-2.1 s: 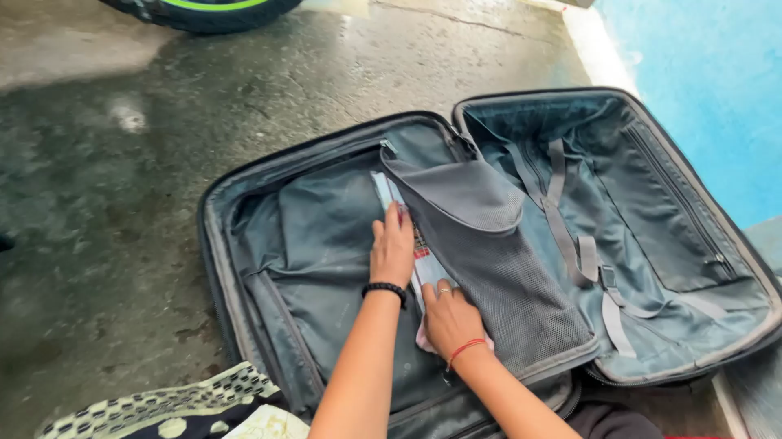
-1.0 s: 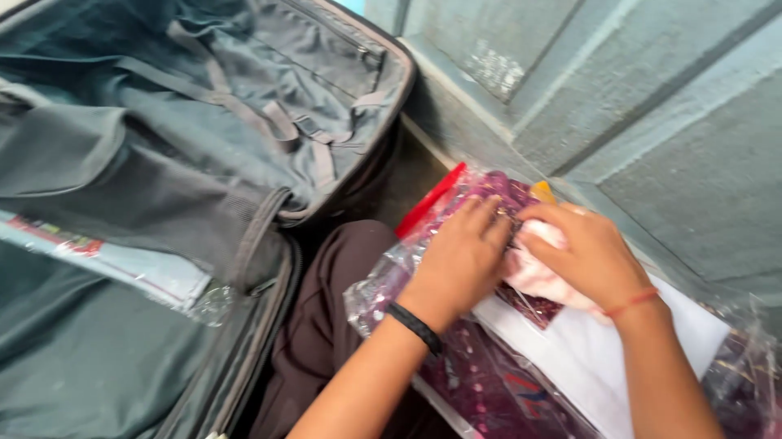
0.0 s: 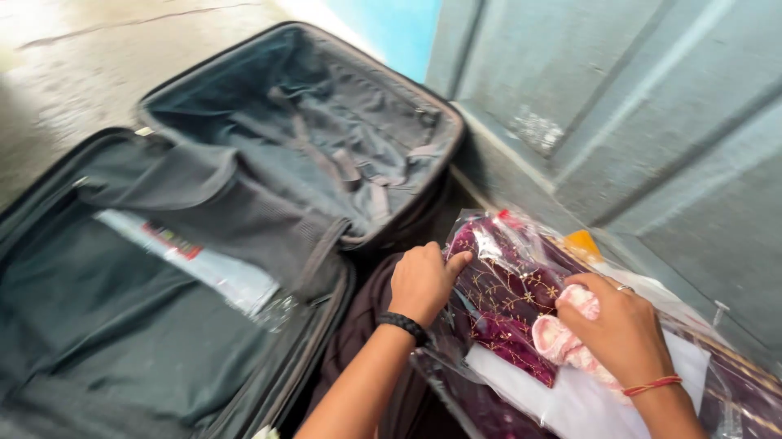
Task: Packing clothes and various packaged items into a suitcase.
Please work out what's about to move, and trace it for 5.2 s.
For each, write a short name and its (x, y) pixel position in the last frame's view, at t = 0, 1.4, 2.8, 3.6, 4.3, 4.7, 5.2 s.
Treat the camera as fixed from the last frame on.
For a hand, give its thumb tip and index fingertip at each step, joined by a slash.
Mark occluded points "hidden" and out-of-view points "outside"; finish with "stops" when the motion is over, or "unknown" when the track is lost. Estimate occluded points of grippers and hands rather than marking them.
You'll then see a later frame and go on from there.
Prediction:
pink and white striped cloth: (567, 338) (208, 346) (64, 253) (159, 347) (63, 280) (104, 315) (133, 328)
clear plastic packet of maroon, tan and white clothes: (562, 341) (132, 337) (146, 320) (151, 323) (144, 321) stops
left hand: (469, 256)/(435, 266) outside/(2, 348) (58, 282)/(2, 273) (83, 285)/(43, 271) (178, 332)/(100, 307) (136, 344)/(92, 304) (125, 330)/(72, 299)
right hand: (561, 306)/(572, 280) (171, 327)/(178, 293) (71, 250)/(60, 234) (170, 350)/(130, 362) (74, 288)/(49, 280) (103, 323)/(85, 313) (134, 327)/(114, 317)

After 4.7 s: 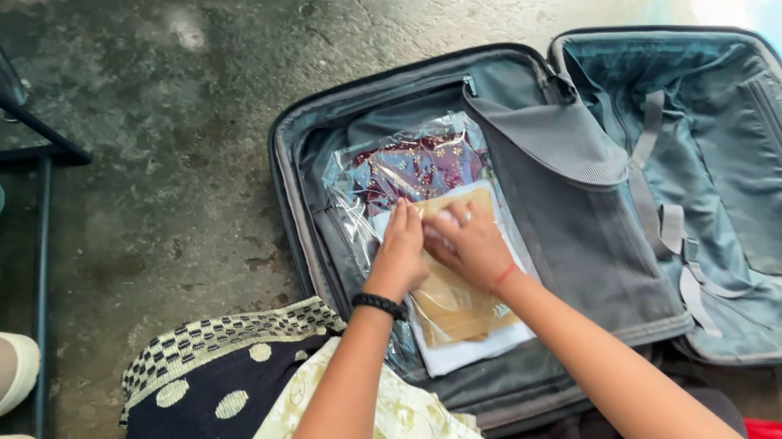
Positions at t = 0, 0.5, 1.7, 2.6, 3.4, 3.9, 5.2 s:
pink and white striped cloth: (437, 237) (454, 269) (462, 234) (466, 358) (471, 168) (414, 145) (433, 253)
left hand: (414, 266)/(408, 206) (418, 249)/(405, 193) (435, 221)/(412, 182) (431, 236)/(412, 199) (464, 269)/(410, 196) (419, 218)/(391, 187) (386, 202)/(367, 186)
right hand: (430, 242)/(426, 224) (454, 268)/(446, 246) (458, 236)/(458, 221) (468, 370)/(462, 353) (473, 178)/(470, 160) (409, 160)/(407, 134) (437, 263)/(432, 233)

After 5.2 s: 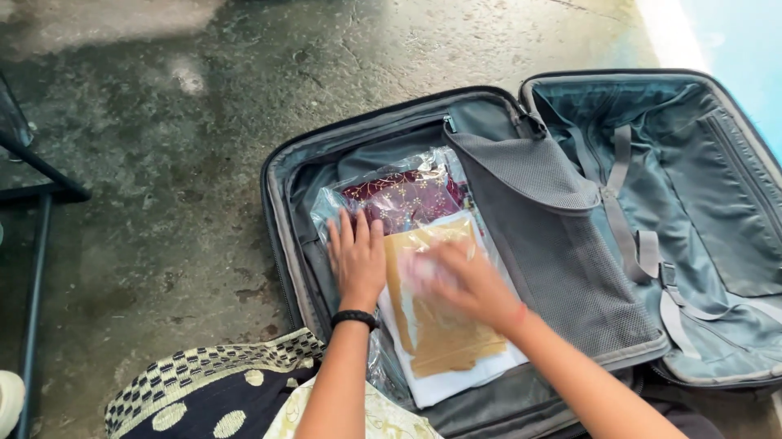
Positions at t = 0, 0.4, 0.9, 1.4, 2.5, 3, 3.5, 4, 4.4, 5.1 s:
pink and white striped cloth: (424, 274) (400, 344) (499, 296) (521, 317) (555, 355) (537, 358) (579, 352) (734, 308) (672, 363) outside
clear plastic packet of maroon, tan and white clothes: (422, 276) (420, 269) (418, 282) (425, 290) (434, 285) (431, 283) (448, 295) (560, 266) (497, 307) (476, 384)
left hand: (378, 224)/(359, 209) (379, 225)/(355, 210) (350, 268)/(334, 258) (388, 248)/(365, 255) (335, 248)/(316, 229) (388, 302)/(352, 281) (387, 314)/(369, 265) (439, 298)/(432, 247) (398, 269)/(372, 255) (475, 263)/(439, 264)
right hand: (429, 284)/(423, 254) (412, 360)/(385, 338) (496, 305)/(513, 279) (508, 287)/(497, 273) (527, 309)/(536, 300) (511, 303)/(529, 298) (556, 303)/(556, 300) (771, 218)/(710, 209) (642, 328)/(632, 265) (481, 419)/(508, 300)

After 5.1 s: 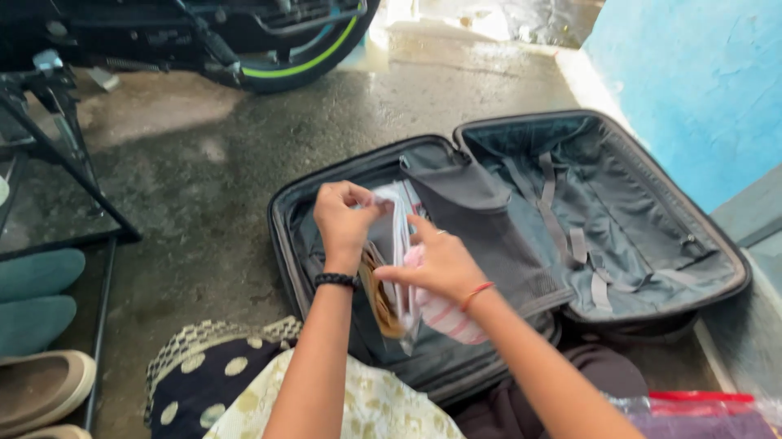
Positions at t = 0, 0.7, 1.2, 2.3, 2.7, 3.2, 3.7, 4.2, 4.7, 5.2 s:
pink and white striped cloth: (445, 311) (470, 301) (464, 276) (583, 180) (494, 204) (468, 286) (460, 264) (408, 206) (390, 211) (412, 219)
clear plastic packet of maroon, tan and white clothes: (391, 268) (372, 257) (396, 206) (440, 173) (399, 275) (391, 264) (399, 259) (388, 257) (387, 247) (393, 255)
left hand: (386, 201)/(365, 203) (355, 237)/(342, 221) (326, 237)/(328, 172) (338, 127)/(348, 140) (318, 204)/(316, 214) (331, 257)/(318, 255) (340, 230)/(328, 219) (374, 231)/(360, 213) (392, 233)/(385, 212) (402, 234)/(401, 213)
right hand: (384, 272)/(405, 219) (423, 304)/(395, 233) (460, 226)/(454, 211) (563, 110)/(552, 122) (470, 162)/(471, 160) (448, 250)/(454, 244) (442, 226)/(451, 218) (403, 213)/(402, 201) (395, 217)/(394, 198) (418, 224)/(414, 208)

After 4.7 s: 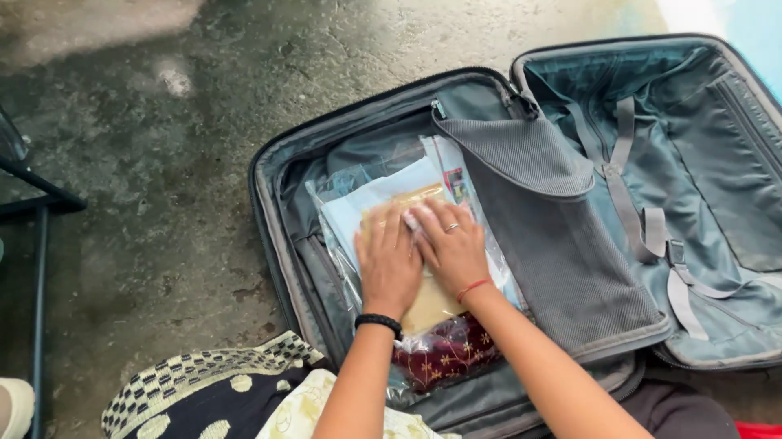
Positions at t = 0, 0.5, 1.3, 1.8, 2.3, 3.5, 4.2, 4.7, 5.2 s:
pink and white striped cloth: (417, 219) (444, 225) (414, 275) (442, 317) (457, 219) (434, 302) (427, 285) (427, 253) (418, 238)
clear plastic packet of maroon, tan and white clothes: (409, 268) (417, 278) (408, 271) (406, 266) (402, 264) (398, 260) (398, 257) (391, 259) (397, 260)
left hand: (416, 244)/(405, 211) (431, 250)/(431, 218) (395, 243)/(381, 215) (393, 234)/(375, 206) (406, 254)/(391, 224) (426, 272)/(426, 235) (419, 255)/(404, 224) (401, 223)/(395, 208) (398, 282)/(390, 226)
right hand: (423, 228)/(424, 200) (452, 233)/(448, 208) (375, 321)/(360, 307) (442, 309)/(426, 291) (451, 226)/(452, 208) (434, 237)/(426, 210) (435, 239)/(429, 212) (435, 214)/(428, 194) (423, 221)/(420, 196)

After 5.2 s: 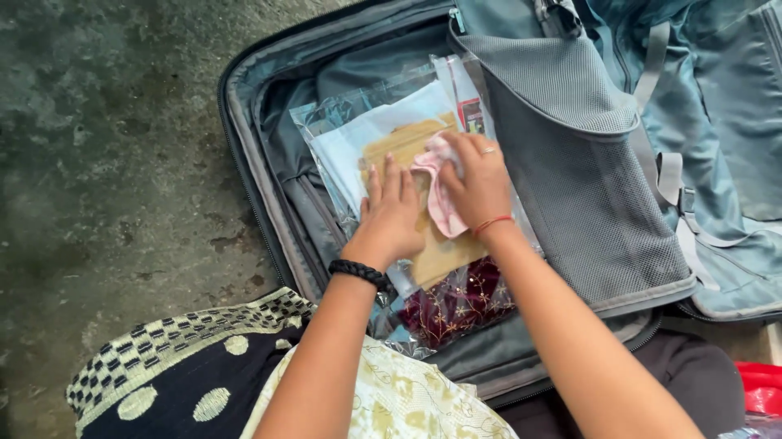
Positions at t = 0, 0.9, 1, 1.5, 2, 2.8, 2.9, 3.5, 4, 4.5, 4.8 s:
pink and white striped cloth: (440, 185) (441, 229) (443, 224) (438, 217) (447, 169) (445, 184) (464, 179) (460, 169) (465, 168) (417, 167) (461, 136)
left hand: (411, 235)/(403, 169) (424, 222)/(410, 168) (421, 220)/(410, 169) (429, 284)/(405, 169) (426, 278)/(407, 166) (427, 284)/(410, 193) (432, 283)/(409, 168) (434, 289)/(409, 170) (434, 286)/(410, 169) (430, 281)/(413, 182) (433, 281)/(411, 167)
right hand: (447, 165)/(446, 134) (433, 250)/(425, 215) (428, 242)/(434, 207) (426, 208)/(428, 182) (444, 160)/(442, 129) (425, 187)/(422, 161) (439, 186)/(437, 164) (450, 176)/(452, 155) (448, 171)/(450, 152) (427, 166)/(421, 148) (443, 139)/(437, 123)

